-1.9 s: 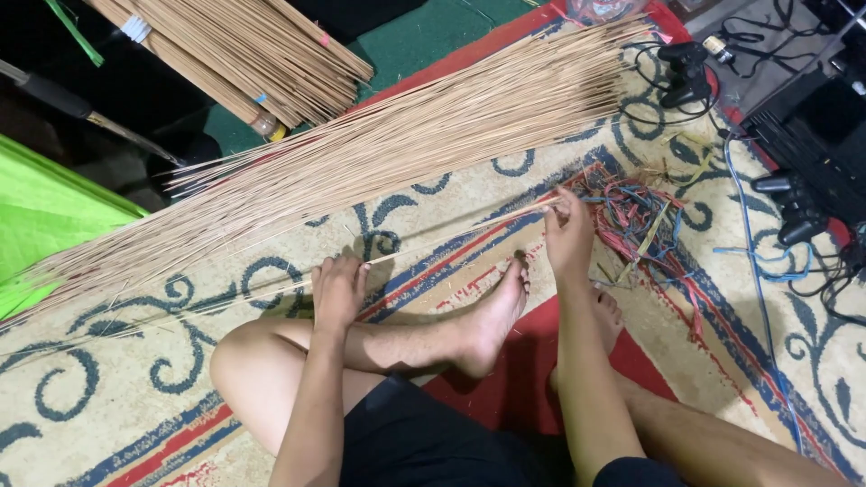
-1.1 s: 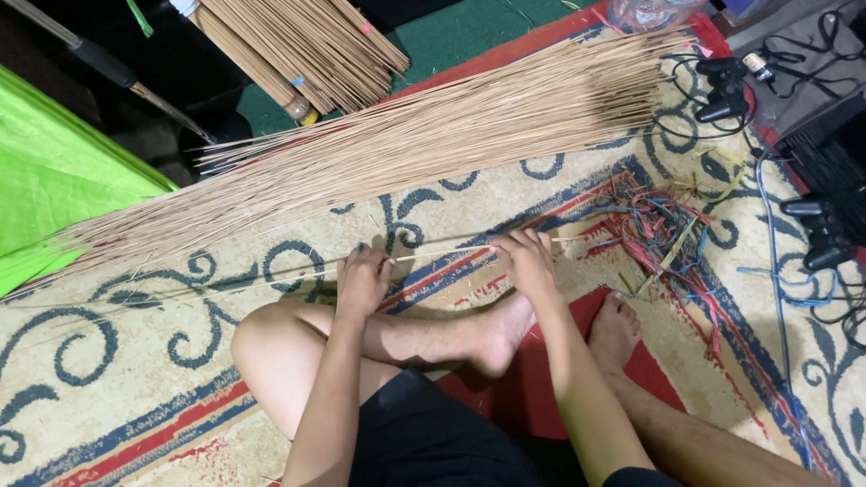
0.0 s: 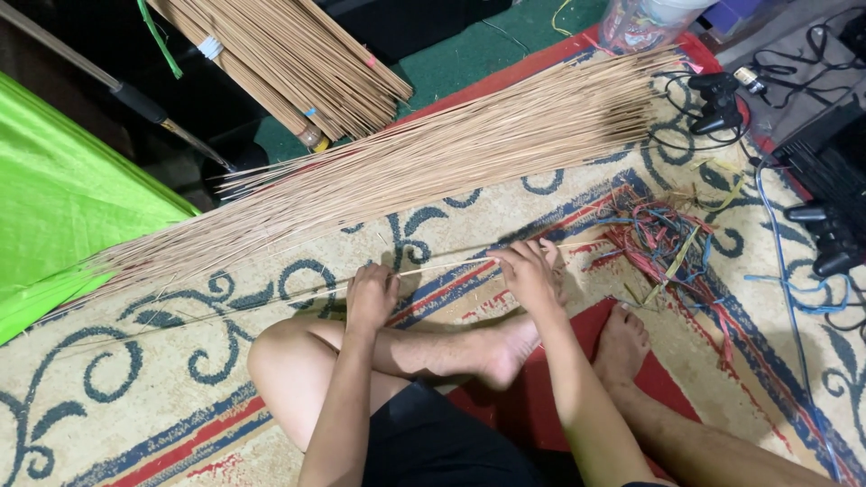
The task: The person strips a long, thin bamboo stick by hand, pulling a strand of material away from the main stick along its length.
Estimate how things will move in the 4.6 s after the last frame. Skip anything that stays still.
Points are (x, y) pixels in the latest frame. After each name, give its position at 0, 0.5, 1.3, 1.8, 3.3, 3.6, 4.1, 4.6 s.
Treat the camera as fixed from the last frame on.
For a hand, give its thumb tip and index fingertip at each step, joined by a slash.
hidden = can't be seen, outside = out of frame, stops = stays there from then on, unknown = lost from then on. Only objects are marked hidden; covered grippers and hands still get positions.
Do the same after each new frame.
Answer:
thin bamboo stick with split strands: (332, 288) (341, 285) (341, 282) (332, 284) (314, 289) stops
right hand: (496, 263)/(489, 259) (515, 258)/(512, 255) (537, 256)/(540, 255) (541, 247)/(542, 246) (556, 244)/(550, 232) (557, 238)/(553, 223) (552, 237)/(546, 230) (555, 238)/(547, 235)

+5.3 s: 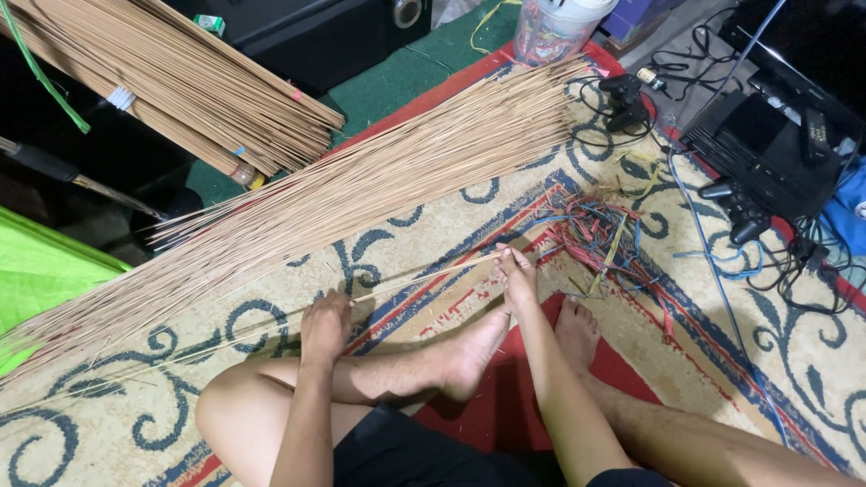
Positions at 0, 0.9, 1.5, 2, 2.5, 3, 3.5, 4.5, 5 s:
right hand: (506, 247)/(501, 242) (507, 249)/(501, 244) (505, 248)/(499, 246) (506, 246)/(502, 248) (502, 246)/(499, 247) (498, 251)/(498, 246) (504, 251)/(503, 250) (476, 270)/(473, 266) (490, 266)/(484, 262)

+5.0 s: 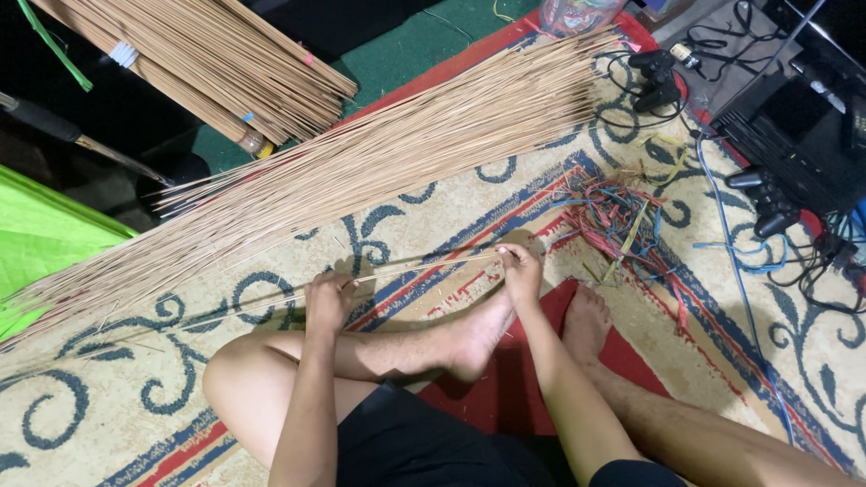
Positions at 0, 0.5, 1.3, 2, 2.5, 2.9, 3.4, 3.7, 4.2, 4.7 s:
right hand: (503, 250)/(497, 245) (505, 241)/(504, 240) (488, 242)/(482, 239) (468, 253)/(462, 252) (461, 255)/(455, 255) (501, 238)/(508, 230) (495, 234)/(494, 234) (492, 237)/(488, 239) (492, 241)/(483, 248) (503, 232)/(494, 254)

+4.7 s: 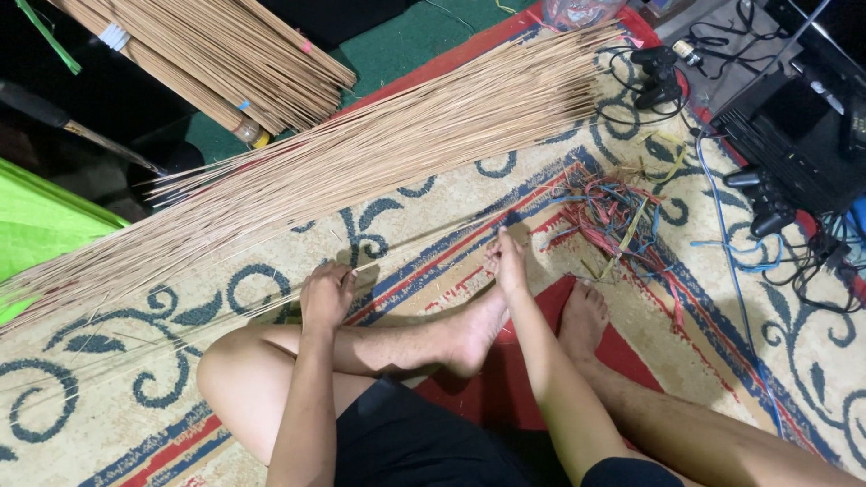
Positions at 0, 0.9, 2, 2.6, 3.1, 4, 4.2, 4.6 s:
thin bamboo stick with split strands: (273, 300) (247, 311) (265, 299) stops
long thin bamboo stick: hidden hidden hidden (339, 213) (310, 270) (292, 321) (292, 331) (313, 355)
left hand: (356, 274)/(352, 277) (353, 285)/(347, 284) (340, 247)/(333, 231) (330, 236)/(331, 232) (339, 270)/(334, 277) (313, 320)/(302, 325) (303, 333)/(294, 334) (348, 349)/(341, 348)
right hand: (503, 227)/(494, 249) (477, 241)/(477, 237) (447, 224)/(440, 196) (458, 212)/(453, 178) (461, 250)/(442, 236) (502, 286)/(485, 281) (523, 311)/(513, 301) (514, 330)/(498, 321)

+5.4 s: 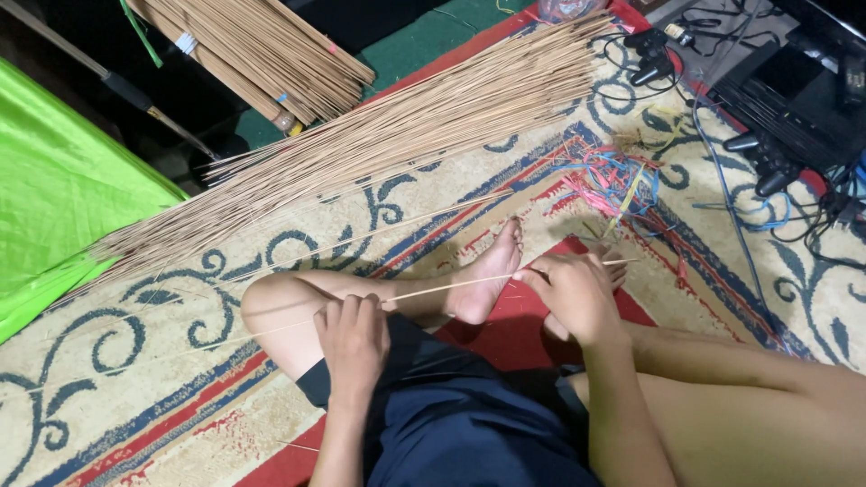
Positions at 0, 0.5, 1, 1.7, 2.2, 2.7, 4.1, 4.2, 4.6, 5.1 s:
long thin bamboo stick: (338, 313) (346, 317) (347, 312) (352, 313) (368, 312) (350, 310) (348, 313) (362, 304) (378, 317) (419, 297)
left hand: (377, 307)/(376, 305) (401, 305)/(390, 309) (390, 306)/(378, 314) (396, 309)/(391, 312) (384, 302)/(370, 318) (375, 302)/(357, 314) (382, 305)/(369, 314) (374, 304)/(357, 309) (404, 311)/(393, 315) (378, 311)/(375, 315)
right hand: (520, 275)/(533, 279) (540, 277)/(544, 275) (553, 270)/(549, 269) (529, 271)/(535, 275) (533, 272)/(535, 274) (549, 270)/(551, 272) (553, 268)/(544, 271) (566, 265)/(561, 262) (546, 273)/(532, 274) (547, 279)/(542, 272)

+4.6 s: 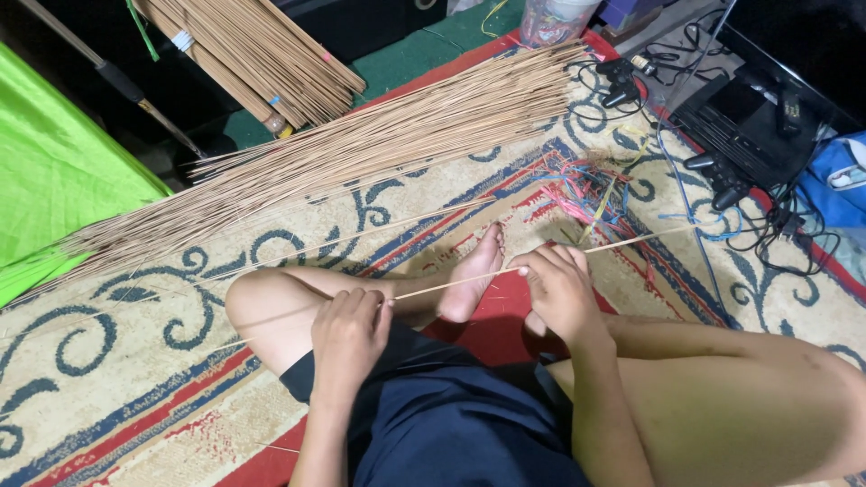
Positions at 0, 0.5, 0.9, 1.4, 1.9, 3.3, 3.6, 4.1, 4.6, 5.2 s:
long thin bamboo stick: (365, 307) (406, 289) (431, 291) (471, 280) (512, 271) (521, 269) (462, 278) (422, 290) (397, 293) (395, 298)
left hand: (391, 301)/(380, 305) (365, 302)/(362, 306) (384, 303)/(380, 302) (376, 300)/(368, 301) (375, 303)/(364, 307) (380, 304)/(372, 308) (370, 302)/(364, 306) (374, 303)/(369, 309) (371, 300)/(366, 305) (392, 302)/(387, 303)
right hand: (526, 268)/(513, 269) (527, 274)/(522, 267) (513, 280)/(509, 277) (521, 276)/(515, 270) (520, 274)/(517, 269) (498, 275)/(497, 272) (511, 269)/(511, 266) (509, 274)/(509, 270) (526, 269)/(525, 264) (506, 273)/(506, 268)

